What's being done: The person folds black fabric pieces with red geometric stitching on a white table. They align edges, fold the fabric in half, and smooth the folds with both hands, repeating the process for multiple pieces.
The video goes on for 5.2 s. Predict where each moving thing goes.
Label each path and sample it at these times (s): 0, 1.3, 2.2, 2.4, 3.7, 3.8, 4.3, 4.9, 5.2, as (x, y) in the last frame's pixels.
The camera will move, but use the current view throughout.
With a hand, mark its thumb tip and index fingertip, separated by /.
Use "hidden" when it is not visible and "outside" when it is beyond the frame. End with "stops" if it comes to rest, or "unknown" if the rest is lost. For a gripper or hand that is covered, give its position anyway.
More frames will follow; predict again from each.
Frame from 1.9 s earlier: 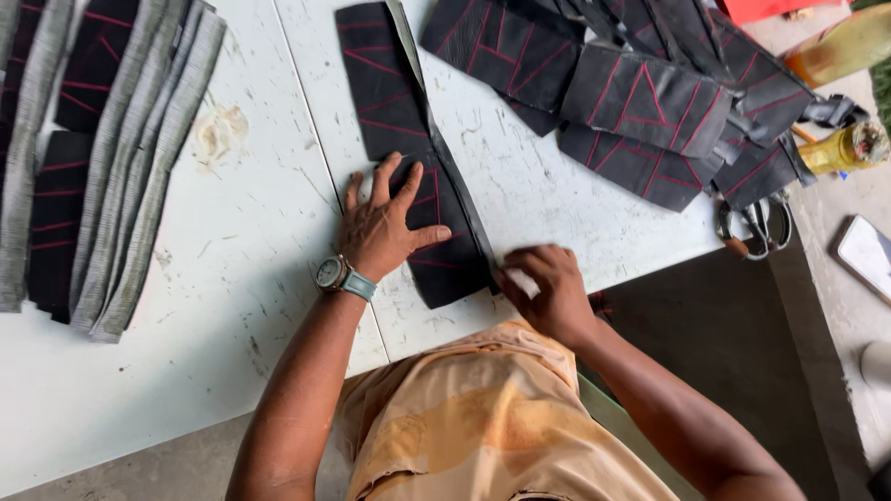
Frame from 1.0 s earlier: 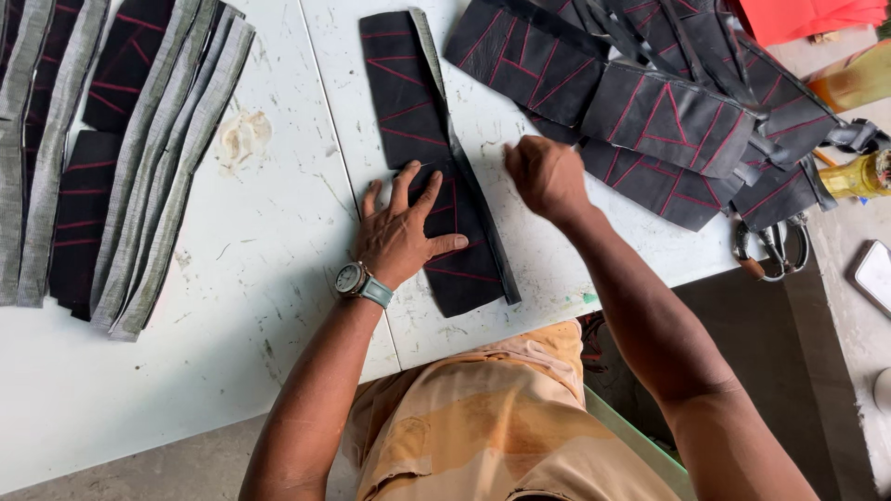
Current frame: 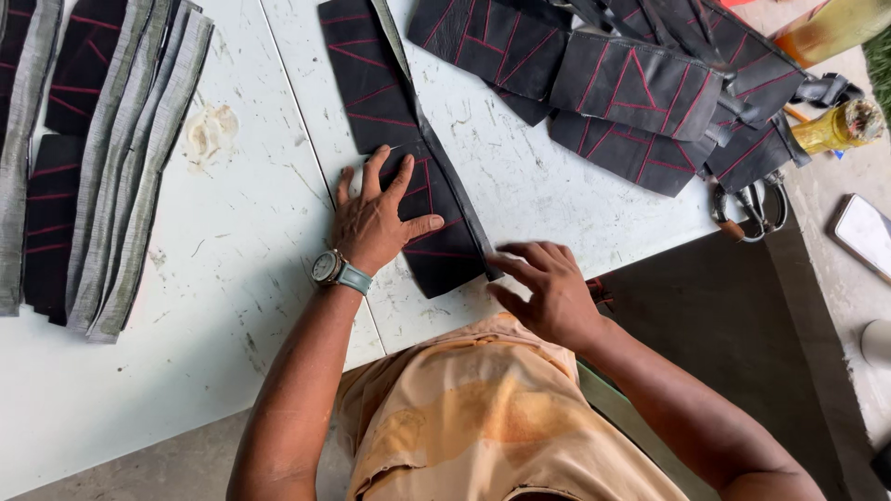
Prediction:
black red-stitched two-panel fabric piece with grey edge strip: (404, 149) (409, 173) (400, 174) (400, 176) (398, 215) (400, 216) (418, 210) stops
left hand: (443, 224)/(410, 160) (454, 244)/(417, 183) (354, 165)/(382, 135) (363, 181)/(368, 183) (327, 207)/(313, 198) (320, 201)/(314, 202) (370, 204)/(352, 213) (371, 197)/(355, 221) (379, 201)/(371, 207)
right hand: (499, 295)/(495, 263) (429, 194)/(424, 155) (434, 283)/(428, 235) (447, 299)/(433, 251) (370, 205)/(362, 201) (367, 206)/(369, 204) (393, 206)/(383, 203) (400, 196)/(391, 190) (404, 199)/(391, 197)

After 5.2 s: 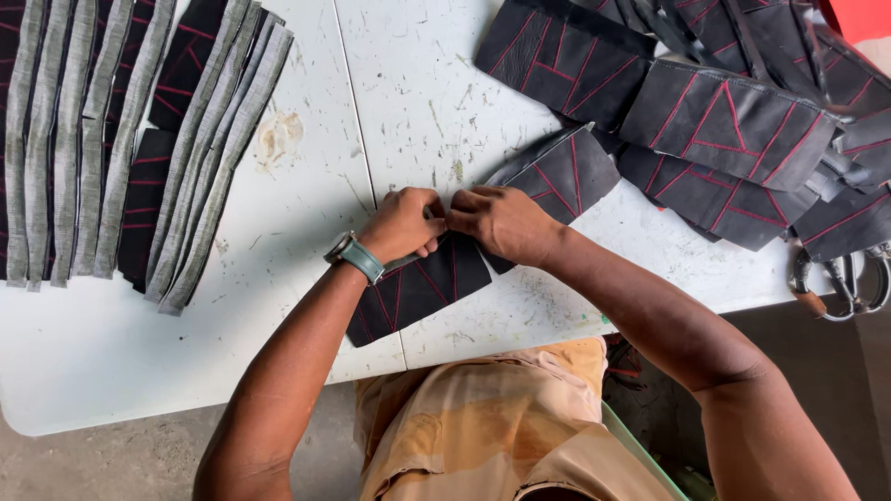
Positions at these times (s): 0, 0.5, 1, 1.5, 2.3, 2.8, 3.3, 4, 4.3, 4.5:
black red-stitched two-panel fabric piece with grey edge strip: (476, 242) (474, 244) (482, 224) (466, 226) (473, 223) (460, 219) (425, 264) (521, 245) (519, 247) (518, 252)
left hand: (444, 224)/(435, 228) (451, 228)/(438, 235) (439, 229)/(438, 238) (420, 227)/(423, 225) (446, 227)/(437, 234) (440, 214)/(431, 211) (414, 227)/(407, 228) (505, 211)/(498, 207) (496, 211)/(492, 207) (498, 208)/(489, 206)
right hand: (467, 227)/(454, 223) (471, 236)/(465, 232) (461, 217)/(447, 209) (471, 268)/(466, 229) (475, 248)/(495, 236) (470, 285)/(487, 290) (449, 325)/(451, 271) (507, 279)/(512, 234) (506, 280)/(508, 237) (502, 287)/(510, 250)

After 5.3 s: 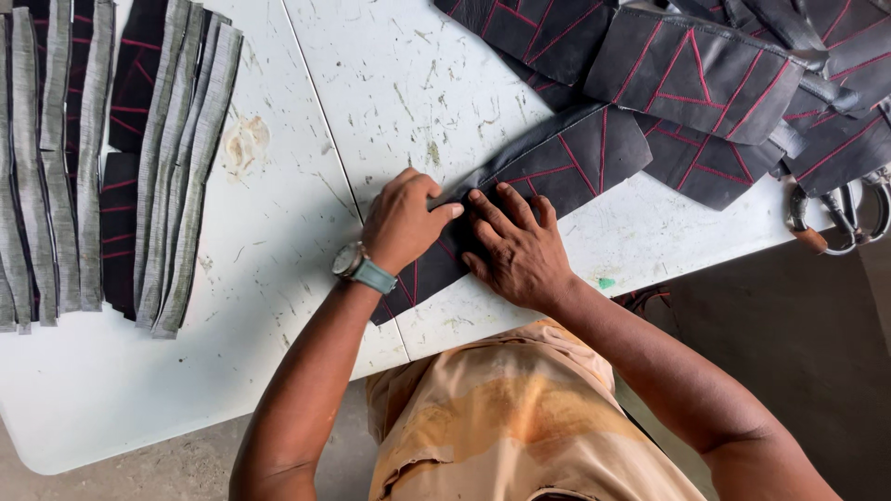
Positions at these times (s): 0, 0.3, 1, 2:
left hand: (446, 199)/(429, 202) (442, 193)/(428, 199) (428, 222)/(418, 214) (421, 207)/(409, 209)
right hand: (470, 256)/(476, 220) (468, 256)/(474, 218) (457, 245)/(453, 199) (454, 245)/(448, 206)

